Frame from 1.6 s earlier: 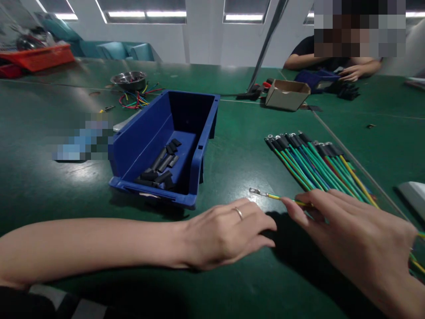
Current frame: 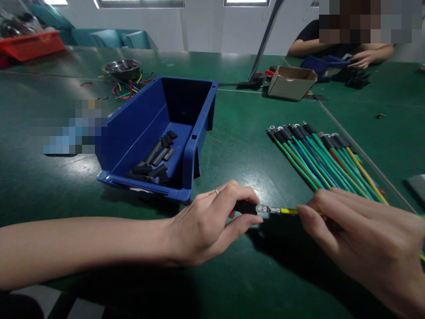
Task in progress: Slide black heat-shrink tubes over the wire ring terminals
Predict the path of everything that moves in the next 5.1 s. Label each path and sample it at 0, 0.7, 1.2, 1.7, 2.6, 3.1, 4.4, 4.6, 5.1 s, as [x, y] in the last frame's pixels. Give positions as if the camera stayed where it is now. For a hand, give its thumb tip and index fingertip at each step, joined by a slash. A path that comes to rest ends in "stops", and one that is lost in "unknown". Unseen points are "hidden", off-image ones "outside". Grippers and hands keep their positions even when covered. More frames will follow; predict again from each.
yellow-green wire with ring terminal: [294, 212] [289, 216] [284, 220] [296, 225] [294, 228] [293, 230] [275, 234] [276, 235] [294, 226]
black heat-shrink tube: [245, 207] [247, 212] [249, 216] [252, 220] [255, 227] [258, 229] [262, 235] [263, 235] [270, 227]
left hand: [260, 222]/[258, 208] [262, 226]/[261, 213] [265, 233]/[263, 214] [269, 236]/[265, 218] [273, 242]/[267, 222] [277, 242]/[267, 225] [285, 256]/[265, 227] [286, 258]/[265, 227] [272, 251]/[267, 218]
right hand: [297, 205]/[322, 227] [292, 213]/[321, 233] [288, 217]/[319, 238] [279, 221]/[313, 240] [277, 224]/[309, 245] [276, 224]/[306, 246] [278, 220]/[300, 248] [279, 220]/[300, 248] [300, 216]/[319, 245]

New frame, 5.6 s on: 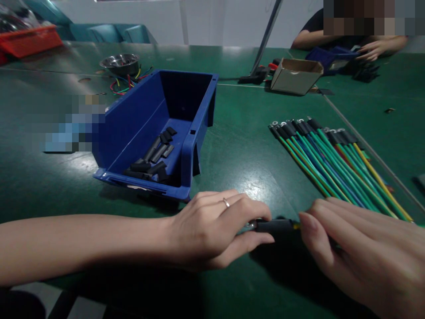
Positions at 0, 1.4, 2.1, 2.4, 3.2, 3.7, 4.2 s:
yellow-green wire with ring terminal: [297, 225] [303, 211] [306, 214] [304, 213] [296, 214] [292, 215] [301, 212]
black heat-shrink tube: [274, 227] [280, 206] [273, 206] [274, 206] [271, 209] [269, 209] [277, 206]
left hand: [273, 242]/[269, 223] [260, 222]/[262, 194] [247, 206]/[259, 189] [245, 204]/[256, 187] [246, 208]/[257, 197] [243, 208]/[256, 197] [248, 207]/[255, 192]
right hand: [299, 214]/[319, 242] [306, 213]/[301, 205] [299, 217]/[290, 198] [297, 217]/[287, 197] [299, 220]/[282, 197] [302, 216]/[281, 201] [292, 222]/[292, 202]

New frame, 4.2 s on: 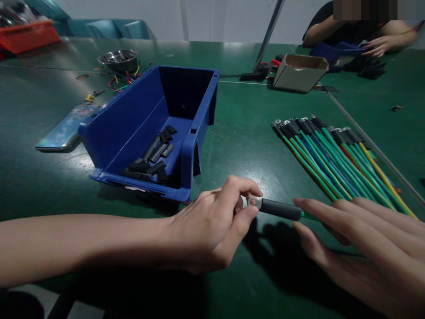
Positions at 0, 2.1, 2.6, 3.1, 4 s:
yellow-green wire with ring terminal: [307, 215] [303, 220] [303, 218] [304, 222] [332, 235]
black heat-shrink tube: [281, 209] [276, 214] [275, 215] [275, 222] [280, 239]
left hand: [251, 210]/[258, 194] [255, 217]/[255, 214] [254, 216]/[258, 218] [270, 231]/[252, 227] [263, 249]/[233, 252]

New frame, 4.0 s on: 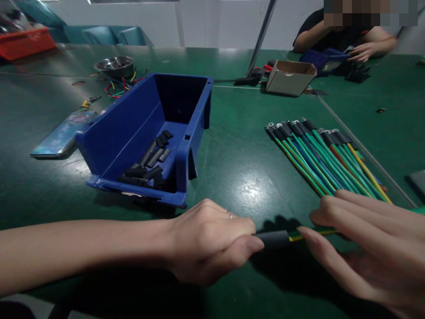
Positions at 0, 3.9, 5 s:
yellow-green wire with ring terminal: [319, 233] [327, 164] hidden
black heat-shrink tube: [272, 239] [282, 135] hidden
left hand: [256, 249]/[227, 253] [257, 255]/[266, 220] [264, 288]/[267, 217]
right hand: [300, 225]/[319, 235] [335, 189]/[333, 173] unknown

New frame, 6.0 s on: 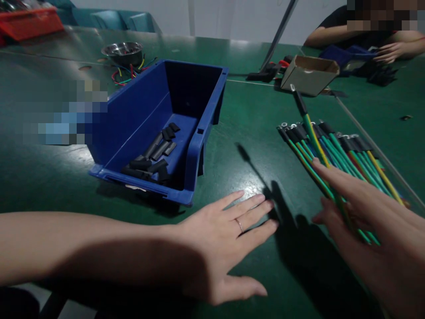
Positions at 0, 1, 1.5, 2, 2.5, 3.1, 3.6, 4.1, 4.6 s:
yellow-green wire with ring terminal: [307, 188] [294, 197] [294, 197] [294, 197] [294, 197] [294, 197] [294, 197] [294, 197] [297, 213]
black heat-shrink tube: [253, 138] [264, 138] stops
left hand: [270, 296]/[276, 225] [259, 302]/[262, 288] [260, 296]/[256, 295] [260, 296]/[251, 297] [266, 302]/[256, 306] [259, 302]/[258, 300] [252, 301]/[242, 298] [263, 302]/[276, 294] [267, 301]/[294, 265]

